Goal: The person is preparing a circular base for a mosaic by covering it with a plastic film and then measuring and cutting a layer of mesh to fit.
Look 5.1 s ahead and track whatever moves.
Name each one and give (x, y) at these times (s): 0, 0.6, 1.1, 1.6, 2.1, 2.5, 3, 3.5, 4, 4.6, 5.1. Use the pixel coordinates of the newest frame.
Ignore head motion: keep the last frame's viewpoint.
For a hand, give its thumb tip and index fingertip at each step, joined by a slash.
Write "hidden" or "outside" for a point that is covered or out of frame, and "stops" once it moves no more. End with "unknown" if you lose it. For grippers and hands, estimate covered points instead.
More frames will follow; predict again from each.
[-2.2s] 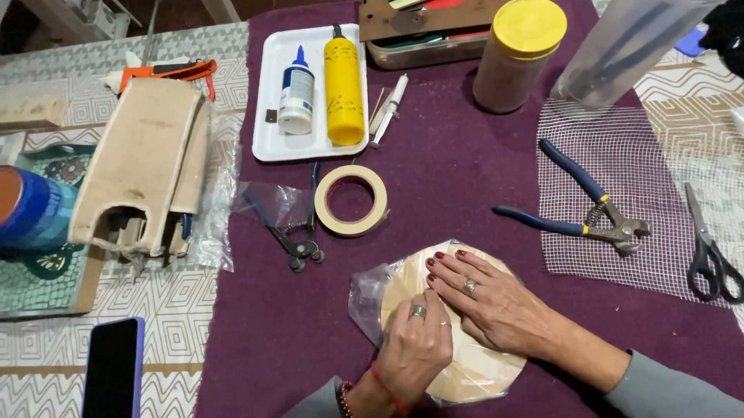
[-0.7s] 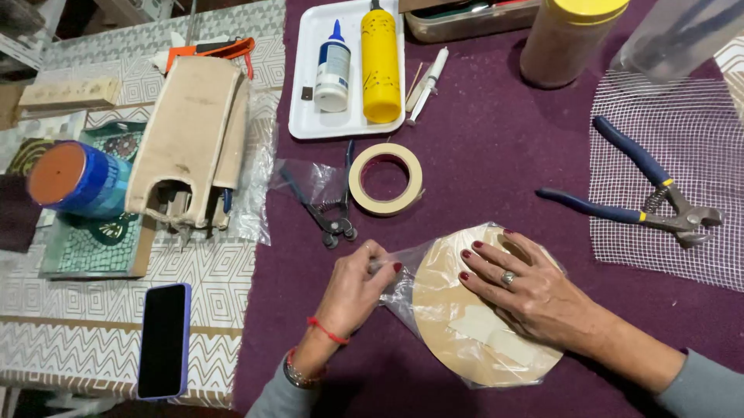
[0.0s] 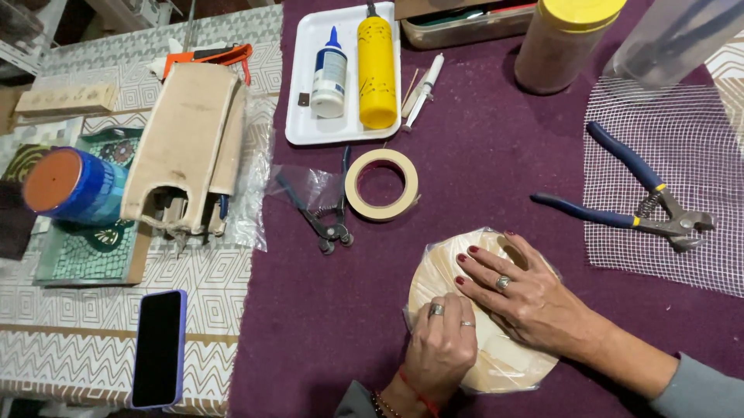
roll of beige masking tape: (381, 183) (381, 183) (381, 183) (381, 183) (381, 183) (381, 183) (381, 183) (381, 183) (381, 183) (381, 186) (419, 204)
left hand: (459, 307)/(461, 293) (402, 267)/(399, 247) (427, 269)/(418, 260) (422, 279)/(429, 274) (448, 306)/(450, 294) (446, 330)/(445, 317) (455, 337)/(454, 328) (422, 291)/(452, 268) (428, 309)/(458, 283) (440, 305)/(448, 291) (428, 291)/(436, 286)
right hand: (483, 308)/(461, 280) (482, 312)/(463, 287) (482, 322)/(455, 295) (483, 321)/(451, 292) (478, 320)/(449, 290) (479, 320)/(447, 291) (477, 324)/(465, 312) (476, 328)/(470, 318) (478, 327)/(470, 315) (412, 230)/(399, 191) (450, 243)/(445, 223)

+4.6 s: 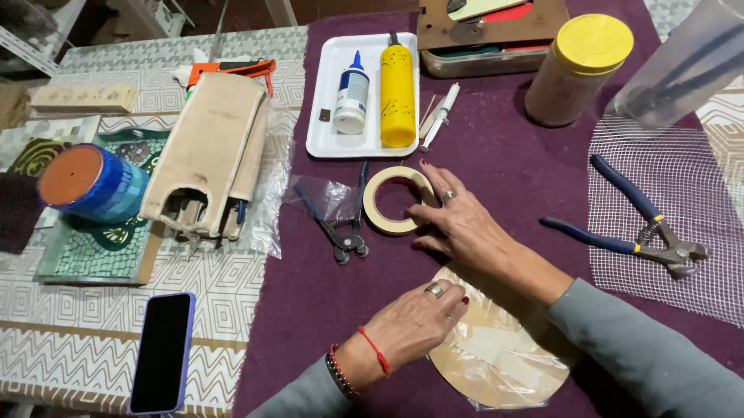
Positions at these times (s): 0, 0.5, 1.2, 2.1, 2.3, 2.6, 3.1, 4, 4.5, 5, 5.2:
roll of beige masking tape: (399, 200) (437, 218) (432, 268) (428, 266) (427, 266) (429, 268) (427, 269) stops
strip of masking tape: hidden hidden hidden hidden hidden hidden hidden hidden (507, 289) (478, 297) (471, 298)
left hand: (451, 318)/(459, 305) (438, 304)/(448, 299) (443, 314)/(448, 309) (436, 301)/(461, 294) (438, 303)/(457, 300) (441, 305)/(451, 297) (441, 305)/(450, 278) (438, 306)/(445, 279) (435, 309)/(453, 300) stops
right hand: (422, 244)/(412, 205) (461, 258)/(457, 238) (475, 287)/(469, 244) (472, 357)/(468, 328) (468, 340)/(486, 320) (448, 330)/(459, 298) (445, 316)/(450, 314) (459, 308)/(457, 315) (524, 293)/(506, 283) (481, 300)/(480, 285) (476, 298)/(486, 285)

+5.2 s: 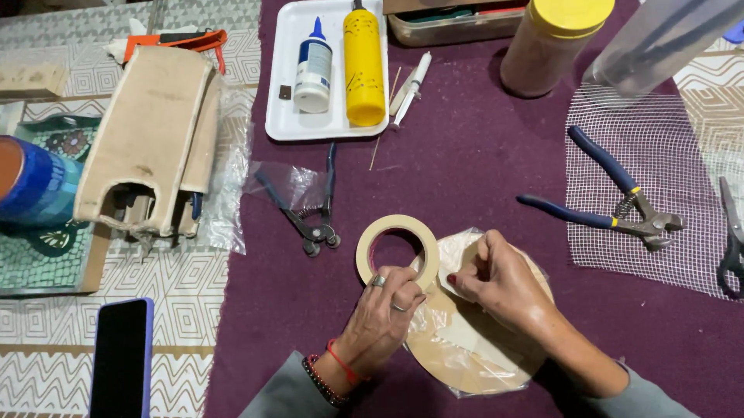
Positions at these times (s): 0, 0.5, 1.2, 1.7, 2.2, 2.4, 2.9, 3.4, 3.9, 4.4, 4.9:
round wooden base wrapped in clear plastic film: (478, 312) (478, 312) (478, 312) (478, 312) (478, 312) (478, 312) (477, 311) (468, 321) (461, 321) (489, 306) (488, 308)
roll of beige masking tape: (398, 255) (396, 257) (393, 258) (393, 257) (396, 258) (396, 252) (374, 192) stops
strip of masking tape: (450, 283) (441, 284) (446, 287) (455, 294) (456, 293) (457, 293) (458, 292) (451, 298) (466, 296) (500, 283) (499, 285)
left hand: (416, 299)/(425, 287) (415, 301)/(421, 293) (415, 301)/(418, 296) (414, 302)/(420, 294) (417, 299)/(416, 294) (419, 294)/(405, 289) (403, 217)/(401, 205) (387, 342)/(340, 290) (434, 241)/(436, 238) (430, 235)/(431, 186) (468, 238)/(458, 227)
right hand: (455, 283)/(465, 270) (444, 282)/(466, 272) (457, 307)/(489, 290) (477, 320)/(499, 282) (453, 290)/(453, 277) (452, 298)/(438, 289) (496, 258)/(474, 245) (519, 270)/(520, 247) (530, 341)/(544, 310) (504, 244)/(514, 198) (514, 221)/(512, 217)

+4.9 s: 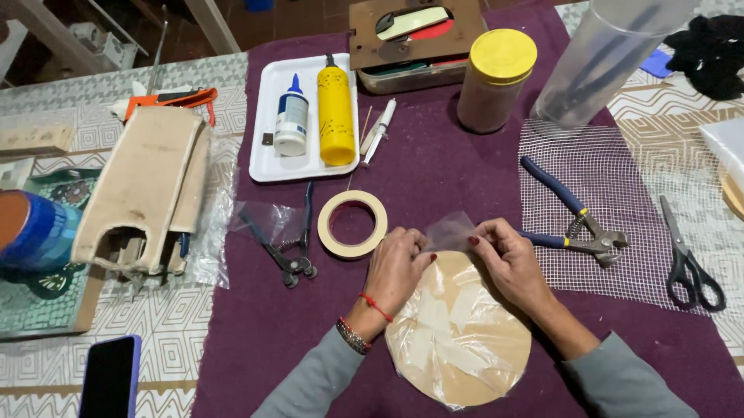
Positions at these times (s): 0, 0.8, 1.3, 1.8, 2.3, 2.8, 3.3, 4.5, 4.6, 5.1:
left hand: (434, 262)/(424, 251) (437, 249)/(430, 226) (441, 218)/(434, 189) (428, 257)/(421, 219) (440, 249)/(439, 240) (444, 248)/(433, 208) (431, 235)/(428, 210) (432, 236)/(423, 208) (435, 240)/(423, 207) (443, 250)/(431, 207)
right hand: (471, 243)/(470, 239) (490, 244)/(483, 213) (461, 260)/(475, 210) (467, 253)/(467, 214) (452, 257)/(462, 216) (456, 249)/(460, 235) (458, 236)/(460, 190) (447, 239)/(466, 171) (454, 246)/(482, 161) (465, 247)/(468, 208)

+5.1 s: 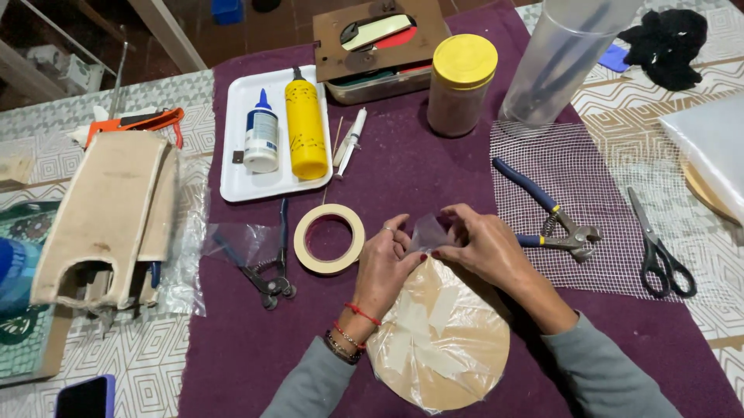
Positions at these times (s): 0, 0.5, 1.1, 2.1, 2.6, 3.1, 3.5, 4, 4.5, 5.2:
left hand: (421, 260)/(407, 218) (430, 258)/(413, 213) (429, 267)/(413, 229) (413, 273)/(429, 229) (418, 272)/(428, 231) (433, 276)/(426, 255) (430, 272)/(431, 269) (476, 355)/(450, 289) (477, 369)/(450, 301) (434, 342)/(447, 306)
right hand: (442, 256)/(443, 217) (434, 248)/(438, 236) (456, 277)/(436, 225) (430, 284)/(424, 270) (445, 281)/(436, 271) (462, 245)/(454, 226) (454, 273)/(458, 229) (458, 264)/(451, 242) (452, 295)/(444, 257) (462, 330)/(448, 271)

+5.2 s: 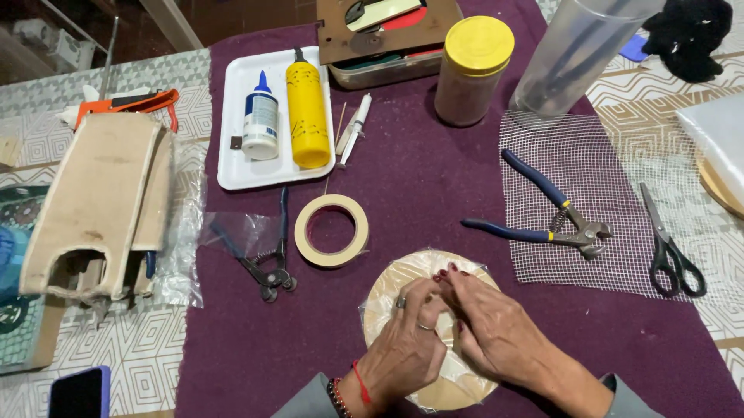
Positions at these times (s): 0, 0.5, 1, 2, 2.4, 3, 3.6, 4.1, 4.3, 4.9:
roll of beige masking tape: (331, 230) (331, 230) (331, 230) (354, 271) (332, 275) (317, 259) (341, 261) (344, 275) (346, 276) (331, 214)
strip of masking tape: hidden hidden hidden hidden (393, 276) (393, 258) (411, 270) (411, 271) (412, 271) (431, 262)
left hand: (434, 338)/(449, 302) (428, 313)/(430, 275) (432, 317)/(441, 282) (388, 300)/(379, 281) (374, 282)/(382, 247) (359, 265)/(366, 257) (394, 287)/(384, 296) (401, 281)/(386, 289) (405, 280)/(385, 287) (364, 237)/(395, 202)
right hand: (462, 325)/(450, 266) (465, 345)/(454, 282) (442, 245)/(421, 223) (404, 284)/(395, 267) (409, 279)/(406, 283) (422, 260)/(415, 259) (401, 298)/(391, 275) (407, 288)/(419, 295) (407, 287)/(425, 296) (432, 251)/(426, 251)

